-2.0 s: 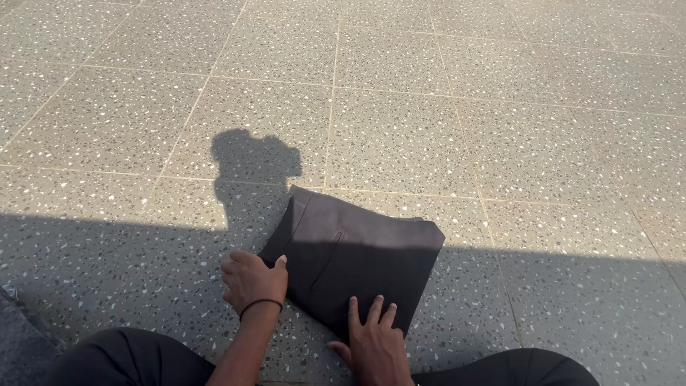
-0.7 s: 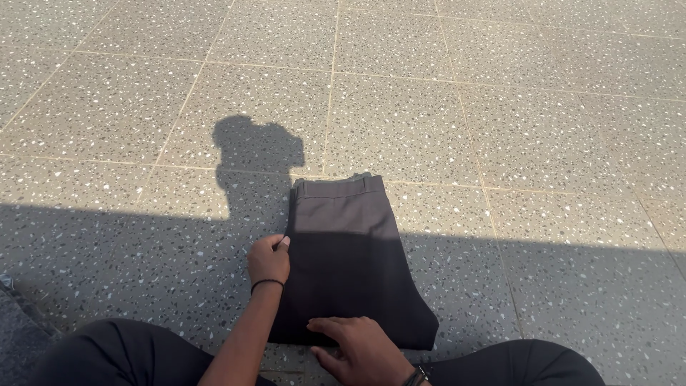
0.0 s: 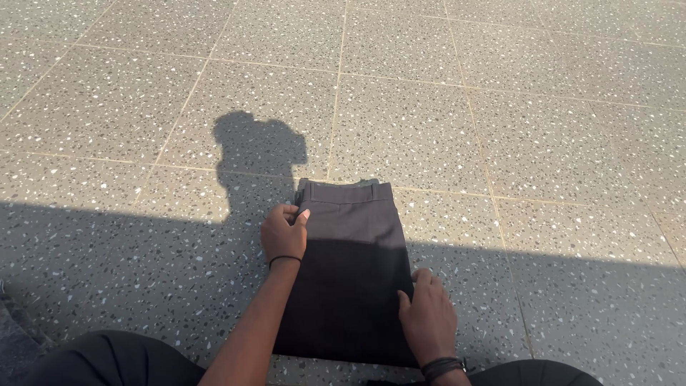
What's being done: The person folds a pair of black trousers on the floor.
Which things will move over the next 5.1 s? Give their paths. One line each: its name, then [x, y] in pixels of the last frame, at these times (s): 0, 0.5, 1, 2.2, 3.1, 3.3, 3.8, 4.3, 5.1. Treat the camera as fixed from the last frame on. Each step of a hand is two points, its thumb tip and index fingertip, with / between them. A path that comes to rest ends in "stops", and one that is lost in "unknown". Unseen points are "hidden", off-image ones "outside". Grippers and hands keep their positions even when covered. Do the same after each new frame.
left hand: [307, 212]/[295, 213] [303, 211]/[293, 213] [299, 197]/[289, 207] [354, 253]/[335, 216] [355, 252]/[335, 217] [354, 250]/[334, 217] [354, 250]/[334, 216] [349, 254]/[332, 217] [340, 253]/[325, 231]
right hand: [402, 293]/[418, 276] [402, 288]/[417, 286] [401, 289]/[414, 287] [338, 278]/[358, 239] [336, 281]/[364, 240] [355, 268]/[384, 238] [353, 277]/[389, 247] [337, 275]/[354, 240] [347, 272]/[359, 244]

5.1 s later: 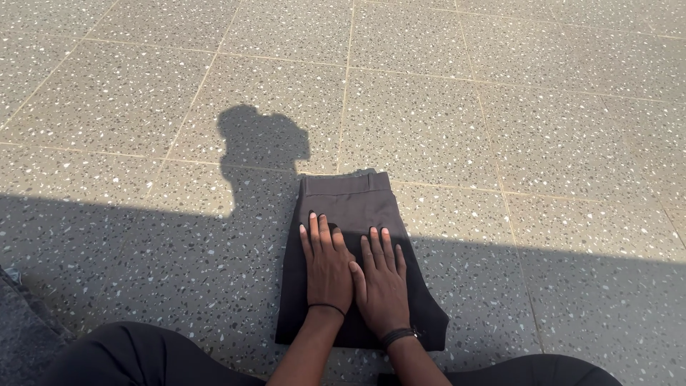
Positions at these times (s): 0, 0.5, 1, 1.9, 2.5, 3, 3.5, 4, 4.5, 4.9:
black trousers: [352, 263] [352, 263] [352, 263] [352, 263] [352, 263] [352, 263] [371, 269] [397, 255] [360, 293] [356, 287]
left hand: [346, 247]/[332, 225] [324, 218]/[329, 211] [321, 221]/[322, 214] [326, 225]/[333, 219] [324, 228]/[324, 224] [350, 259]/[316, 231] [325, 253]/[315, 265] [348, 249]/[358, 255] [309, 213]/[329, 249] [287, 249]/[268, 253]
right hand: [353, 265]/[366, 237] [328, 306]/[325, 278] [341, 295]/[341, 293] [337, 303]/[341, 294] [351, 288]/[352, 265] [359, 263]/[389, 231] [321, 330]/[362, 268] [378, 319]/[391, 266] [427, 276]/[438, 239] [420, 277]/[452, 269]

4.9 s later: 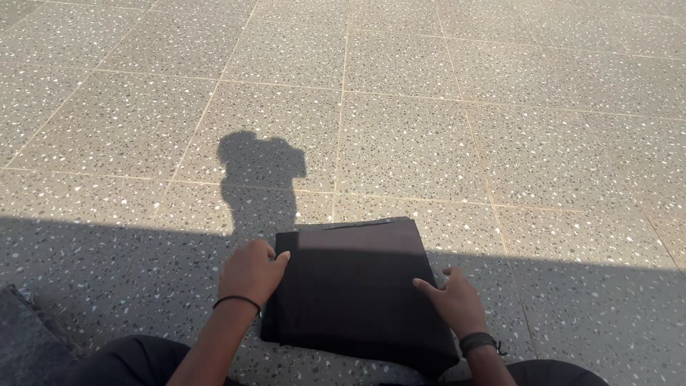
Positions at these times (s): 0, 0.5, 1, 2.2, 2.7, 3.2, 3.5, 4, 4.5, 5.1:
black trousers: [354, 292] [353, 268] [364, 265] [364, 265] [364, 265] [364, 265] [364, 265] [362, 272] [377, 271] [417, 265]
left hand: [287, 257]/[269, 261] [294, 241]/[273, 239] [325, 259]/[303, 219] [339, 245]/[305, 213] [328, 248]/[312, 213] [336, 246]/[309, 214] [337, 261]/[316, 221] [296, 279]/[281, 283] [342, 239]/[345, 240] [322, 299]/[316, 251]
right hand: [416, 282]/[448, 273] [414, 266]/[436, 258] [347, 284]/[350, 252] [387, 261]/[420, 238] [321, 244]/[337, 217] [402, 248]/[436, 218] [353, 287]/[383, 248] [308, 337]/[322, 278] [377, 266]/[373, 241] [558, 242]/[554, 236]

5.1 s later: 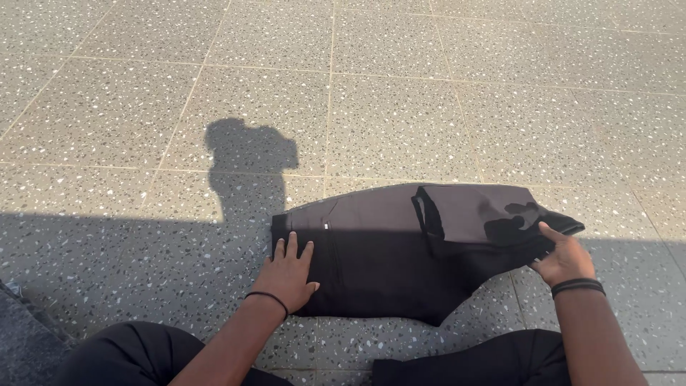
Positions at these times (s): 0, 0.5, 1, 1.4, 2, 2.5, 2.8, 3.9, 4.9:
black trousers: [407, 252] [395, 253] [392, 254] [391, 255] [394, 255] [392, 256] [392, 256] [334, 243] [384, 266]
left hand: [315, 287]/[308, 241] [280, 284]/[265, 237] [274, 245]/[239, 234] [276, 248]/[241, 235] [277, 247]/[244, 235] [277, 249]/[245, 234] [278, 250]/[246, 234] [241, 177]/[249, 170] [369, 275]/[343, 235]
right hand: [541, 225]/[538, 220] [536, 243]/[569, 246] [406, 267]/[421, 256] [423, 259]/[432, 244] [406, 255]/[424, 251] [437, 248]/[438, 241] [416, 262]/[423, 253] [333, 272]/[330, 253] [443, 281]/[442, 272]

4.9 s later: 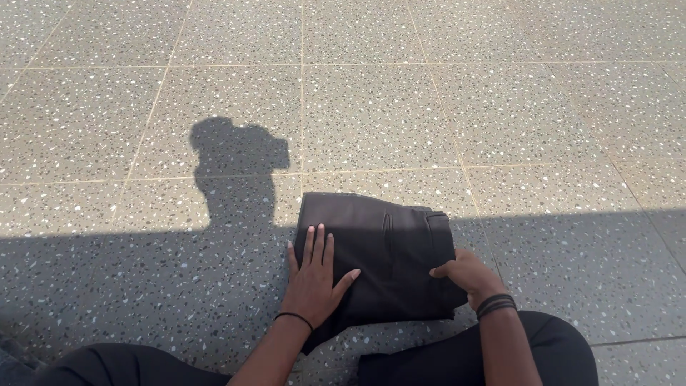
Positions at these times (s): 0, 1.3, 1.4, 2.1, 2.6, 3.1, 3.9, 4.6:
black trousers: [373, 263] [362, 256] [362, 257] [354, 258] stops
left hand: [356, 274]/[327, 235] [315, 323]/[282, 262] [292, 307]/[280, 259] [369, 282]/[350, 242] [373, 285]/[335, 232] [347, 268]/[337, 230] [360, 290]/[354, 246] [363, 226]/[342, 194]
right hand: [433, 273]/[431, 263] [424, 272]/[425, 263] [424, 272]/[424, 262] [407, 271]/[423, 262] [427, 249]/[451, 245] [322, 262]/[341, 228] [361, 250]/[388, 220] [360, 248]/[385, 219]

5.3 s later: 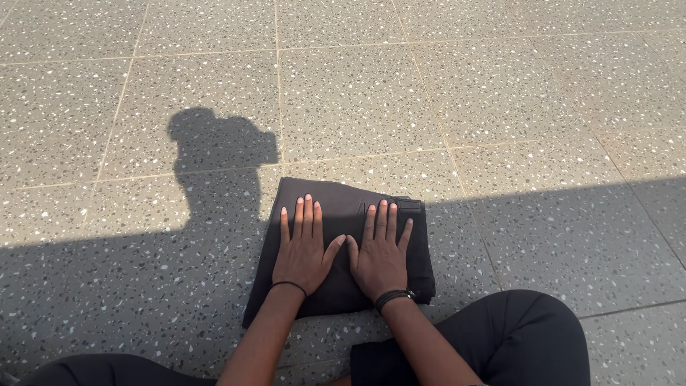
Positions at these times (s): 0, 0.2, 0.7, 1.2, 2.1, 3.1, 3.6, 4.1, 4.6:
black trousers: [340, 251] [340, 251] [340, 251] [340, 251] [338, 234] [327, 247] stops
left hand: [342, 239]/[314, 203] [344, 252]/[317, 217] [350, 259]/[342, 224] [337, 279]/[317, 235] [255, 258]/[249, 248] [282, 293]/[239, 259] [281, 263]/[281, 228] [305, 324]/[265, 228] [338, 248]/[304, 222]
right hand: [350, 238]/[376, 208] [350, 239]/[376, 208] [353, 239]/[378, 207] [349, 258]/[379, 218] [423, 254]/[432, 230] [392, 239]/[411, 224] [269, 303]/[280, 252] [331, 239]/[363, 205] [338, 237]/[359, 205]

